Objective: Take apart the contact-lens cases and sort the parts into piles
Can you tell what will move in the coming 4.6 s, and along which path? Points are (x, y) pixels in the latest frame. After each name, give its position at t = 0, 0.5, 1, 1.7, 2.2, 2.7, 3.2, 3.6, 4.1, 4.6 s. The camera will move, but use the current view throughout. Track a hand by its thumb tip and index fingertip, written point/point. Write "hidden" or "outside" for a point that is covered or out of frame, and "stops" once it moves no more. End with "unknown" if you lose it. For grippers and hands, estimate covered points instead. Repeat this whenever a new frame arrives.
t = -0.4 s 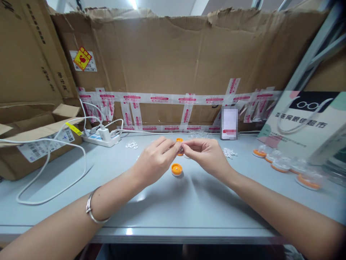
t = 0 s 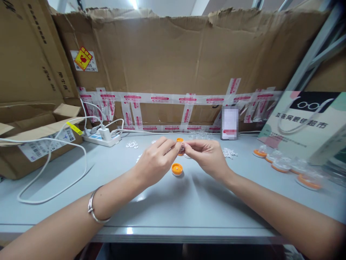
orange lens-case cap: (177, 169) (177, 169) (177, 169) (177, 169) (177, 169) (177, 169) (178, 168) (180, 168) (192, 134) (186, 139)
white lens-holder stem: (182, 147) (182, 147) (176, 141) (177, 146) hidden hidden hidden hidden hidden hidden
small white lens basket: hidden (184, 148) (194, 138) hidden hidden hidden hidden hidden hidden hidden
left hand: (175, 152)/(182, 146) (177, 151)/(183, 148) (177, 146)/(181, 140) (178, 149)/(183, 142) (182, 155)/(184, 140) (182, 166)/(181, 157) (181, 179)/(175, 169) (178, 179)/(177, 171) stops
right hand: (184, 146)/(177, 145) (181, 145)/(178, 145) (195, 139)/(195, 140) (200, 137)/(201, 143) (199, 137)/(197, 138) (229, 149)/(235, 150) (179, 173)/(181, 163) (181, 178)/(180, 170) (191, 138)/(188, 133) (191, 142)/(182, 140)

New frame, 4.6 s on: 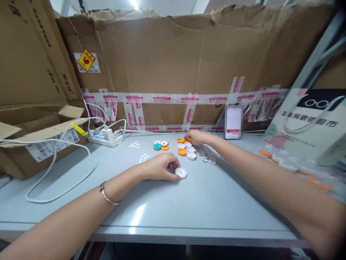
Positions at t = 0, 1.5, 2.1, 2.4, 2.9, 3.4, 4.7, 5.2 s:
white round lid: (181, 173) (182, 174) (182, 175) (183, 175) (183, 175) (182, 174) (184, 180) (186, 182)
left hand: (179, 178)/(180, 171) (170, 159)/(171, 163) (150, 155)/(150, 159) (159, 154)/(157, 158) (188, 183)/(179, 173) (186, 183)/(180, 174) (150, 155)/(147, 156) (177, 165)/(176, 164)
right hand: (193, 142)/(184, 140) (182, 183)/(179, 172) (184, 176)/(184, 173) (184, 174)/(184, 174) (184, 177)/(185, 175) (183, 173)/(186, 170) (185, 188)/(181, 172) (187, 187)/(183, 177)

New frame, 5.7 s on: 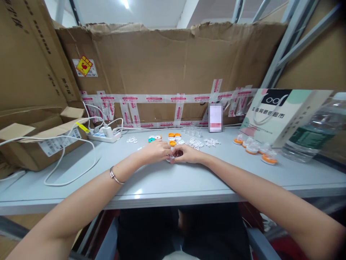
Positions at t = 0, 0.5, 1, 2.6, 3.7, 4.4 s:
white round lid: (171, 158) (172, 158) (172, 157) (155, 143) stops
small white plastic insert: hidden hidden hidden (169, 158) (170, 159) (139, 135)
orange lens-case cap with white lid: (238, 142) (238, 142) (238, 142) (238, 142) (239, 142) (198, 165)
clear lens-case cup: (241, 136) (241, 136) (241, 136) (241, 136) hidden (199, 158)
left hand: (171, 157)/(170, 156) (171, 158)/(166, 157) (171, 157)/(167, 157) (124, 149)/(124, 149) (169, 157)/(170, 160) (136, 135)/(139, 138)
right hand: (172, 163)/(171, 159) (171, 163)/(171, 158) (171, 163)/(171, 158) (154, 147)/(157, 142) (238, 136)/(239, 132) (197, 158)/(195, 155)

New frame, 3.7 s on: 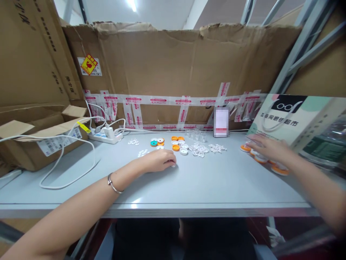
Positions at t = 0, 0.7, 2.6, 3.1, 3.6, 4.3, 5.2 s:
small white plastic insert: (174, 165) (141, 137) hidden hidden hidden hidden hidden
orange lens-case cap with white lid: (247, 149) (204, 174) (174, 162) (173, 163) (172, 163) stops
clear lens-case cup: hidden (205, 166) (174, 156) (173, 156) (172, 156) (172, 156) (180, 130)
left hand: (174, 164)/(175, 167) (139, 138)/(141, 141) (176, 168)/(174, 161) (175, 168)/(173, 161) (173, 168)/(171, 160) stops
right hand: (248, 144)/(249, 139) (208, 168)/(204, 164) unknown

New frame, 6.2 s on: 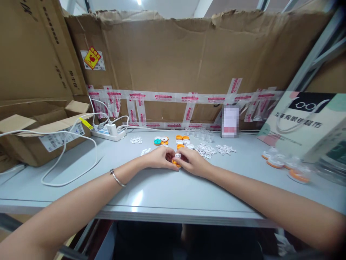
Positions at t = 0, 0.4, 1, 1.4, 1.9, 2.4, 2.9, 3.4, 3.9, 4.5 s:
white lens-holder stem: (178, 156) (186, 137) (192, 129) (187, 138) (188, 143) (188, 143) (188, 142) (183, 140) (182, 140) (173, 131)
small white lens basket: hidden hidden hidden hidden hidden hidden hidden (186, 144) (185, 145) (210, 142)
left hand: (180, 171)/(178, 163) (181, 166)/(181, 154) (188, 135)/(194, 128) (181, 141)/(188, 135) (184, 146)/(190, 141) (183, 148)/(190, 142) (185, 147)/(191, 143) (184, 145)/(186, 140) (184, 145)/(185, 140) (176, 134)/(177, 130)
right hand: (176, 156)/(179, 158) (181, 139)/(183, 144) (192, 131)/(194, 142) (189, 139)/(182, 143) (190, 142)/(181, 139) (188, 142)/(180, 138) (188, 139)/(182, 139) (185, 141)/(183, 142) (183, 142)/(184, 145) (209, 142)/(211, 143)

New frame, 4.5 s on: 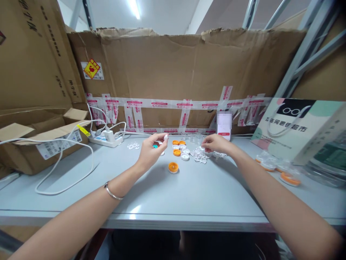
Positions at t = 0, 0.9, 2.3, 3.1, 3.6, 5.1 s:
white lens-holder stem: (165, 137) (175, 141) (177, 148) (176, 147) hidden hidden
left hand: (168, 140)/(169, 136) (172, 144)/(175, 142) (174, 149)/(178, 149) (174, 151)/(177, 152) (168, 146)/(177, 145) (175, 157)/(174, 156)
right hand: (202, 147)/(203, 148) (177, 144)/(174, 145) (177, 148)/(176, 150) (176, 145)/(175, 147) (206, 146)/(206, 147) (222, 148)/(221, 148)

